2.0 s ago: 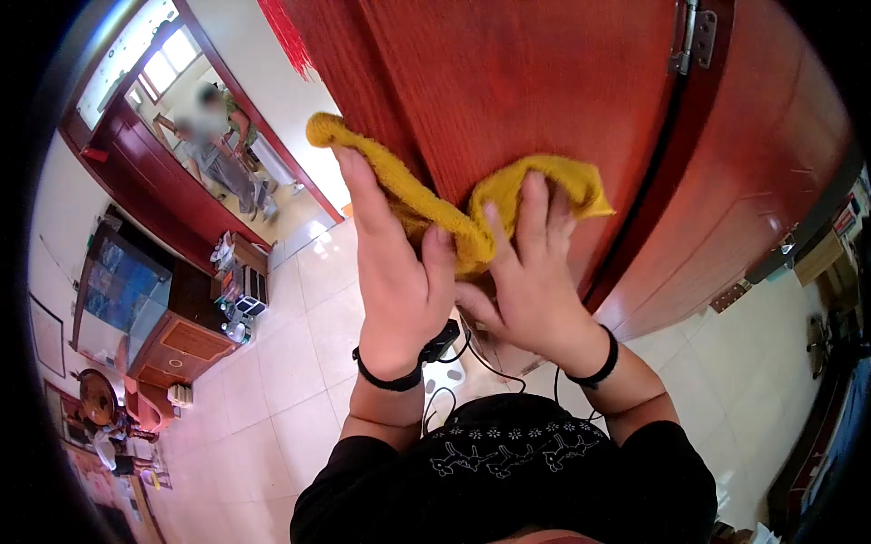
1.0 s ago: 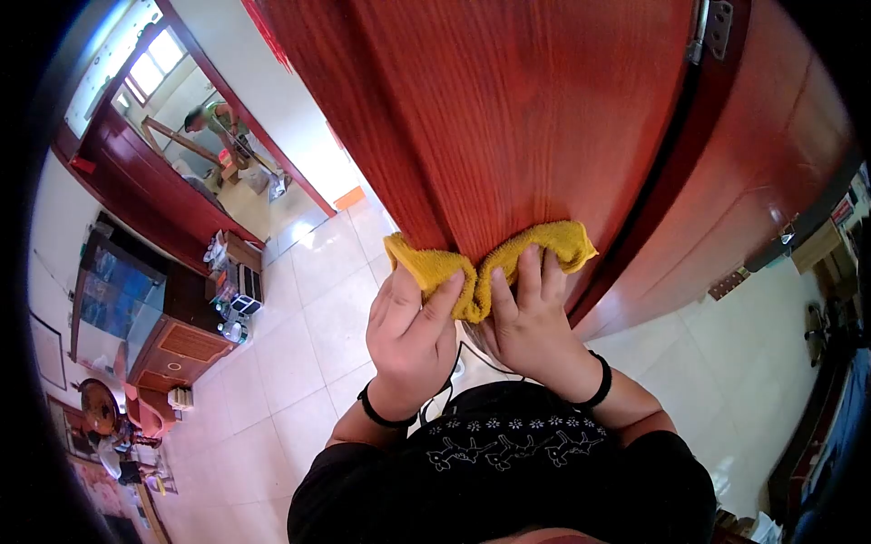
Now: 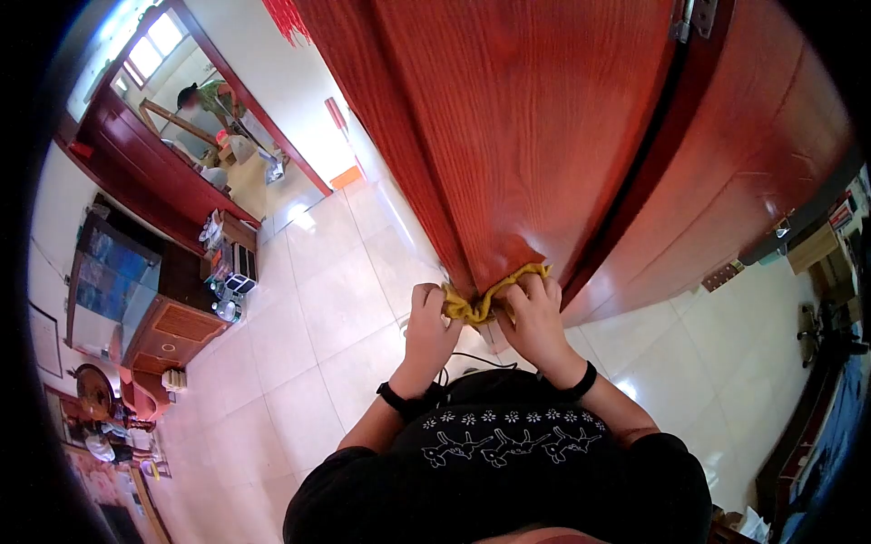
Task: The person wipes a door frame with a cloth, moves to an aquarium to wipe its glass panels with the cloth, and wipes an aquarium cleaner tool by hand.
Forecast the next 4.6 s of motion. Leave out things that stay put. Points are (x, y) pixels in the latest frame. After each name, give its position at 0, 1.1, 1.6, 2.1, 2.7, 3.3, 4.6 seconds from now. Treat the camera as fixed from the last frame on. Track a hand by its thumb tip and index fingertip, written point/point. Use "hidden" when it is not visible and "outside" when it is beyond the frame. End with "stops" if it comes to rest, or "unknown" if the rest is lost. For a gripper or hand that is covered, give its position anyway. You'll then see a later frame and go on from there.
yellow cloth: (487, 299) (489, 323) (492, 322) (460, 280) (493, 335) outside hidden
left hand: (455, 315)/(450, 296) (472, 321)/(474, 307) (468, 316)/(477, 314) (429, 307)/(434, 261) (470, 361)/(485, 319) outside unknown
right hand: (503, 311)/(503, 294) (495, 325)/(516, 304) (495, 324)/(523, 301) (457, 286)/(515, 241) (495, 372)/(511, 343) outside unknown

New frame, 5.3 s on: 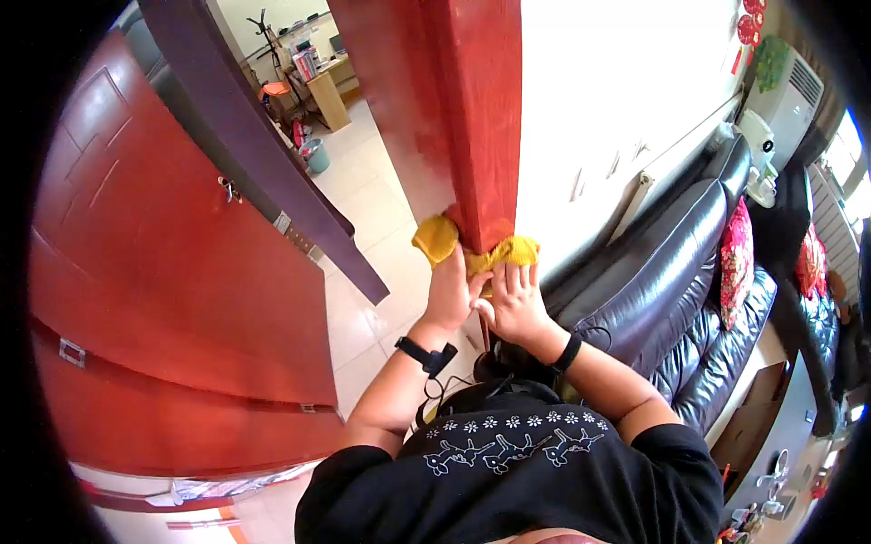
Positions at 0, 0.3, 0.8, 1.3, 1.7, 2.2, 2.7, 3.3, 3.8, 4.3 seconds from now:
yellow cloth: (476, 256) (475, 291) (465, 278) (466, 204) (404, 136) (423, 206) (482, 295) (477, 302) (473, 164) (419, 78)
left hand: (491, 271)/(457, 230) (461, 307)/(440, 269) (486, 291)/(453, 264) (498, 217)/(425, 151) (438, 138)/(376, 89) (442, 202)/(401, 169) (480, 284)/(448, 257) (469, 292)/(459, 279) (458, 199)/(443, 144) (399, 97)/(380, 34)
right hand: (469, 306)/(494, 259) (474, 337)/(497, 295) (486, 321)/(500, 297) (487, 300)/(511, 249) (424, 232)/(428, 159) (459, 265)/(441, 250) (506, 308)/(498, 298) (485, 306)/(499, 295) (484, 207)/(497, 166) (429, 122)/(429, 55)

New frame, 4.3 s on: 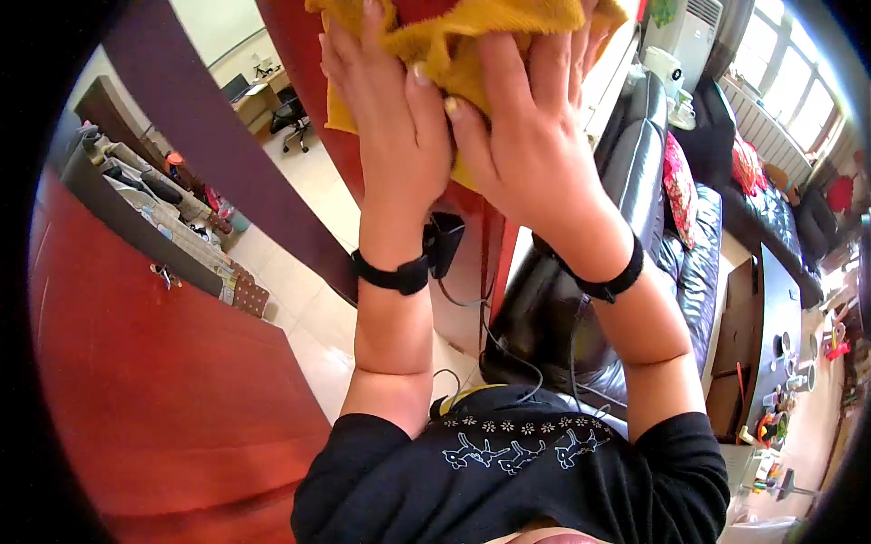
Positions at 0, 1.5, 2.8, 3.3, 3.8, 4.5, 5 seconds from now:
yellow cloth: (456, 48) (449, 230) (500, 301) (637, 376) (702, 399) outside outside
left hand: (435, 70)/(383, 1) (448, 239)/(404, 201) (474, 314)/(462, 309) (613, 368)/(598, 366) (686, 405)/(664, 403) outside outside
right hand: (464, 102)/(485, 17) (436, 246)/(419, 221) (517, 332)/(502, 325) (658, 376)/(666, 366) (723, 388)/(743, 370) (600, 483)/(600, 481) outside

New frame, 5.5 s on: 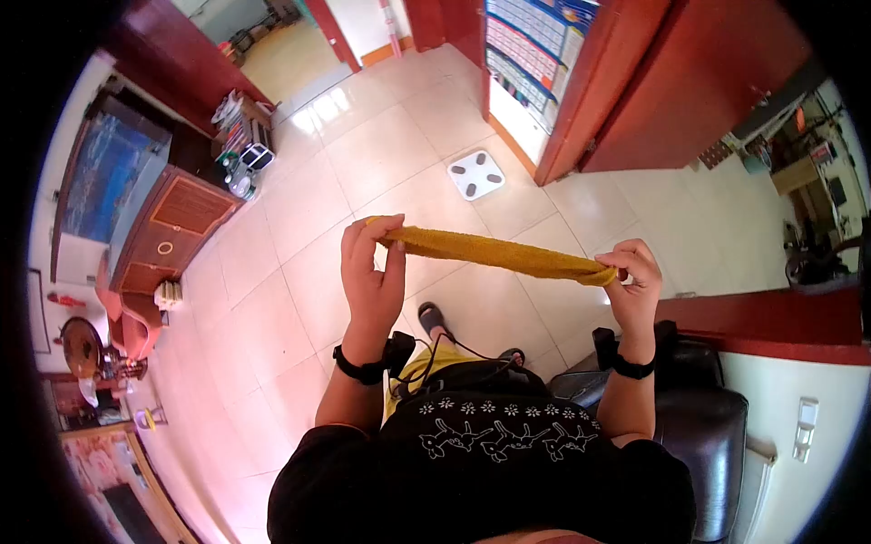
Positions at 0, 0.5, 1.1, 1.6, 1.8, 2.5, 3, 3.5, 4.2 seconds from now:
yellow cloth: (497, 253) (287, 225) (225, 172) (197, 124) (183, 148) (138, 174) (124, 171) (116, 156) (109, 153)
left hand: (398, 242)/(402, 222) (232, 244)/(228, 235) (192, 215)/(190, 205) (173, 154)/(172, 148) (165, 181)/(161, 176) (125, 206)/(125, 206) (124, 198)/(114, 197) (119, 178)/(106, 176) (111, 161)/(100, 159)
right hand: (602, 265)/(602, 257) (370, 186)/(347, 187) (261, 136)/(269, 123) (231, 94)/(225, 92) (210, 112)/(204, 114) (156, 139)/(153, 136) (137, 152)/(135, 151) (125, 148)/(120, 144) (115, 155)/(114, 141)

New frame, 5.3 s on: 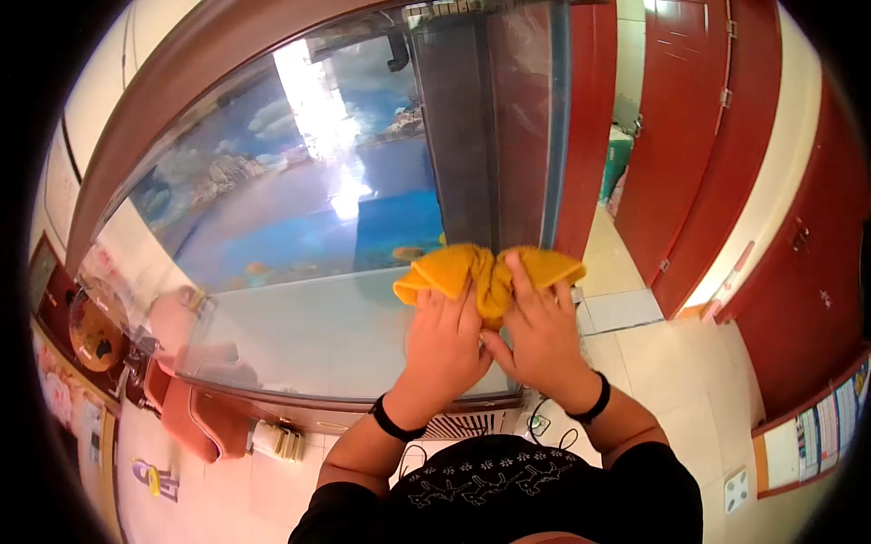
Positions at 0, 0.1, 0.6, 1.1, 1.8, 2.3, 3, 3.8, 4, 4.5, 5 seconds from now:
yellow cloth: (490, 276) (493, 278) (487, 273) (479, 291) (374, 191) (380, 325) (480, 270) (265, 277) (264, 297) (280, 329) (302, 264)
left hand: (487, 331)/(475, 277) (494, 327)/(477, 272) (500, 323)/(470, 277) (494, 339)/(466, 299) (363, 277)/(325, 199) (370, 362)/(340, 329) (514, 332)/(511, 276) (263, 291)/(247, 275) (262, 308)/(247, 298) (279, 335)/(257, 320) (304, 294)/(272, 254)
right hand: (485, 332)/(502, 290) (496, 337)/(505, 295) (507, 326)/(511, 302) (512, 328)/(502, 314) (429, 240)/(450, 161) (402, 360)/(406, 323) (511, 341)/(507, 329) (311, 343)/(313, 288) (300, 342)/(302, 298) (313, 363)/(306, 331) (360, 338)/(364, 293)

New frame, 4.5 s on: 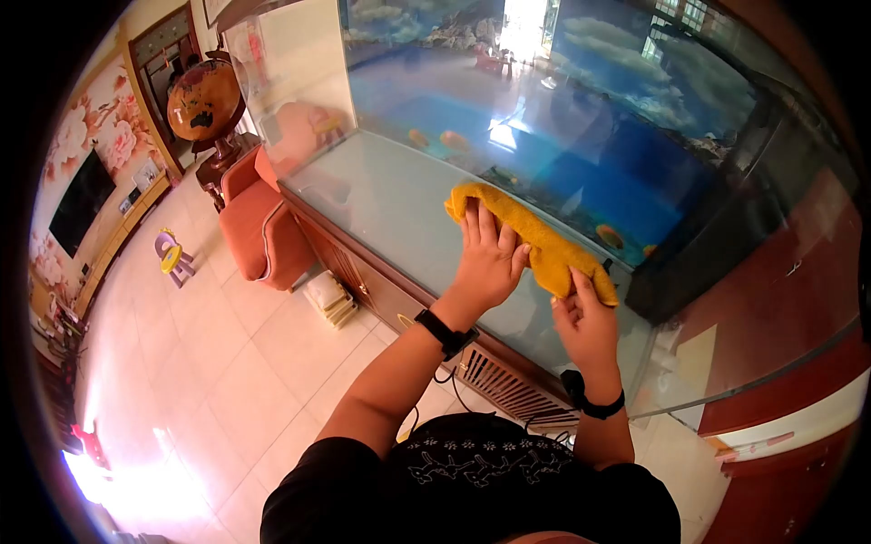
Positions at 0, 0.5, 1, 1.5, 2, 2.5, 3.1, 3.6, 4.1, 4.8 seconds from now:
yellow cloth: (538, 242) (666, 227) (786, 257) (742, 147) (452, 86) (415, 163) (730, 129) (828, 225) (620, 44) (375, 97)
left hand: (528, 246)/(512, 212) (662, 260)/(682, 208) (781, 306)/(816, 279) (735, 191)/(757, 129) (442, 111)/(425, 74) (408, 181)/(394, 158) (679, 120)/(716, 86) (802, 229)/(834, 218) (559, 61)/(592, 15) (358, 121)/(353, 94)
right hand: (555, 302)/(570, 267) (646, 323)/(677, 290) (765, 360)/(793, 347) (752, 220)/(810, 217) (452, 130)/(490, 87) (412, 200)/(426, 164) (747, 192)/(795, 167) unknown

